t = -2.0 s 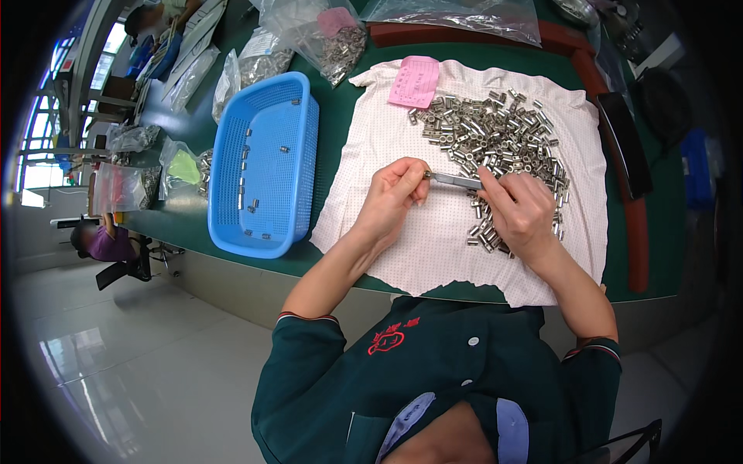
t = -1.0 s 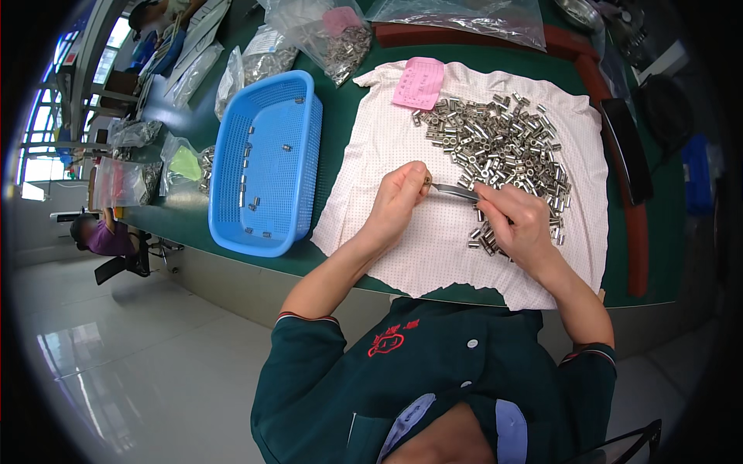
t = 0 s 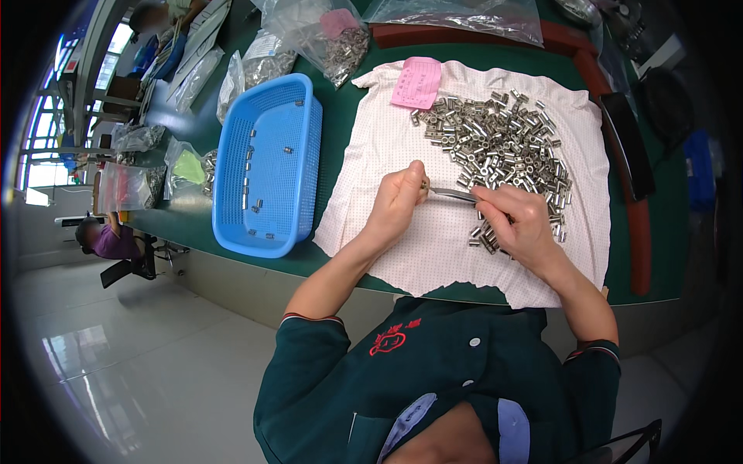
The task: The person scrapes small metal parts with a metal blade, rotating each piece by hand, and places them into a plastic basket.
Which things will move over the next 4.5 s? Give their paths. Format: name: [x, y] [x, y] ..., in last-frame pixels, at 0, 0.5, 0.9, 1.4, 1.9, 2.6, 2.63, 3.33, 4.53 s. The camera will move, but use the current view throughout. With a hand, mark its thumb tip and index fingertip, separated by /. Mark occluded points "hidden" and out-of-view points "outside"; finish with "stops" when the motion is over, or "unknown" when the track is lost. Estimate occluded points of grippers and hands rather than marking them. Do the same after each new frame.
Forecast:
metal scraping blade: [455, 194] [474, 174] [457, 195] [473, 177] [484, 163] [493, 175] [492, 175] [472, 183] [461, 188]
small metal sleeve: [425, 186] [423, 187] [422, 186] [424, 183] [421, 177] [417, 168] [416, 167] [430, 171] [435, 183]
left hand: [416, 163]/[422, 197] [425, 160]/[406, 200] [424, 161]/[406, 198] [421, 159]/[410, 200] [414, 191]/[401, 185] [410, 165]/[420, 166] [409, 164]/[420, 166] [427, 179]/[430, 163] [428, 187]/[421, 173]
right hand: [480, 207]/[479, 190] [493, 191]/[494, 169] [482, 205]/[480, 188] [496, 191]/[495, 174] [507, 179]/[508, 161] [509, 187]/[506, 171] [509, 188]/[505, 172] [498, 195]/[495, 178] [486, 202]/[485, 186]

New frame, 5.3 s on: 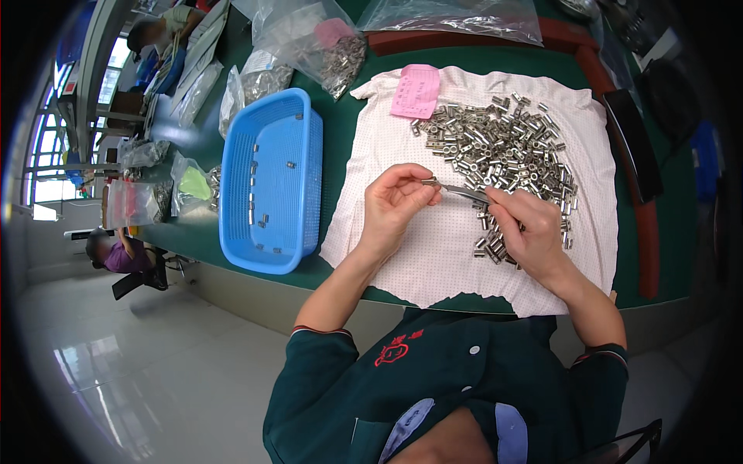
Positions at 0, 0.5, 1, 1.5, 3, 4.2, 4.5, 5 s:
metal scraping blade: [467, 193] [463, 198] [466, 197] [463, 196] [480, 183] [486, 175] [490, 173] [502, 173]
small metal sleeve: [430, 182] [430, 187] [433, 190] [432, 190] [426, 187] [419, 190] [412, 183] [398, 171]
left hand: [429, 191]/[429, 175] [433, 196]/[430, 176] [432, 192]/[435, 182] [426, 188]/[434, 186] [418, 173]/[428, 201] [413, 177]/[411, 205] [399, 177]/[383, 197] [389, 170]/[400, 167]
right hand: [493, 207]/[491, 191] [489, 212]/[486, 199] [493, 210]/[492, 190] [494, 209]/[491, 185] [504, 195]/[505, 176] [510, 191]/[510, 170] [517, 187]/[513, 167] [523, 187]/[520, 168]

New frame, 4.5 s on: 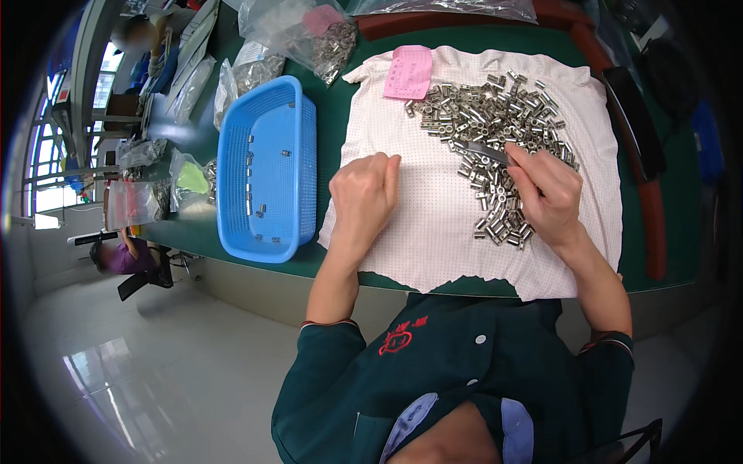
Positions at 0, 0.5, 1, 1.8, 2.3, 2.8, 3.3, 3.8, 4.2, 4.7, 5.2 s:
metal scraping blade: [488, 152] [499, 152] [505, 151] [502, 149] [514, 144] [519, 123] [510, 114] [498, 109] [507, 88] [500, 119] [548, 124]
small metal sleeve: [406, 165] [392, 154] [395, 149] [387, 144] [318, 160] [253, 179] hidden hidden hidden hidden hidden
small metal sleeve: hidden hidden hidden hidden hidden hidden hidden hidden [413, 120] [411, 114] [423, 143]
left hand: [394, 161]/[379, 181] [382, 153]/[394, 150] [386, 148]/[400, 141] [385, 146]/[402, 139] [286, 168]/[274, 154] [365, 199]/[367, 189] [410, 158]/[413, 151] [423, 134]/[423, 124] [412, 131]/[407, 125] [413, 123]/[407, 115] [432, 151]/[416, 129]
right hand: [516, 166]/[511, 145] [522, 166]/[518, 146] [526, 165]/[521, 146] [523, 162]/[517, 144] [533, 158]/[525, 139] [540, 138]/[538, 121] [534, 128]/[537, 111] [522, 124]/[527, 110] [525, 110]/[529, 100] [525, 135]/[525, 119] [565, 132]/[569, 109]

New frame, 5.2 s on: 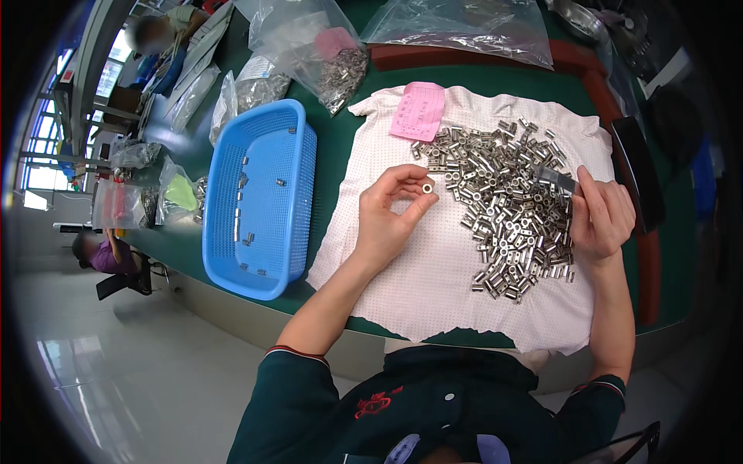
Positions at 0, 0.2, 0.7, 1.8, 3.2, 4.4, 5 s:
metal scraping blade: [557, 179] [555, 176] [545, 181] [537, 182] [492, 203] [474, 219] [472, 219]
small metal sleeve: [427, 188] [430, 189] [426, 185] [394, 165] [429, 190] [442, 206] [440, 210]
left hand: [435, 197]/[421, 173] [435, 198]/[422, 171] [430, 195]/[416, 170] [379, 164]/[395, 160] [427, 193]/[431, 182] [443, 213]/[438, 199] [442, 215]/[441, 205]
right hand: [573, 188]/[580, 165] [570, 186]/[575, 164] [562, 190]/[564, 170] [555, 194]/[556, 173] [519, 221]/[518, 197] [504, 237]/[499, 217] [512, 237]/[499, 218]

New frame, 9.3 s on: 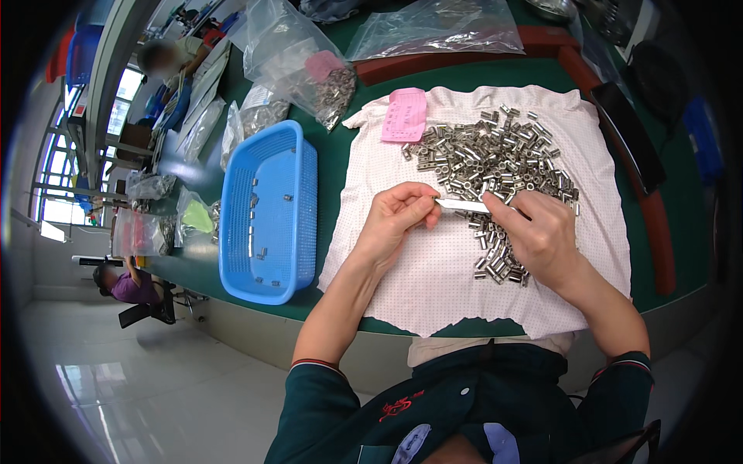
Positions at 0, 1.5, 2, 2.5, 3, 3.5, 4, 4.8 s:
left hand: [429, 201]/[436, 194] [423, 191]/[434, 200] [424, 192]/[433, 191] [420, 188]/[435, 200] [420, 186]/[436, 202] [417, 180]/[428, 214] [419, 185]/[432, 203] [434, 211]/[427, 195]

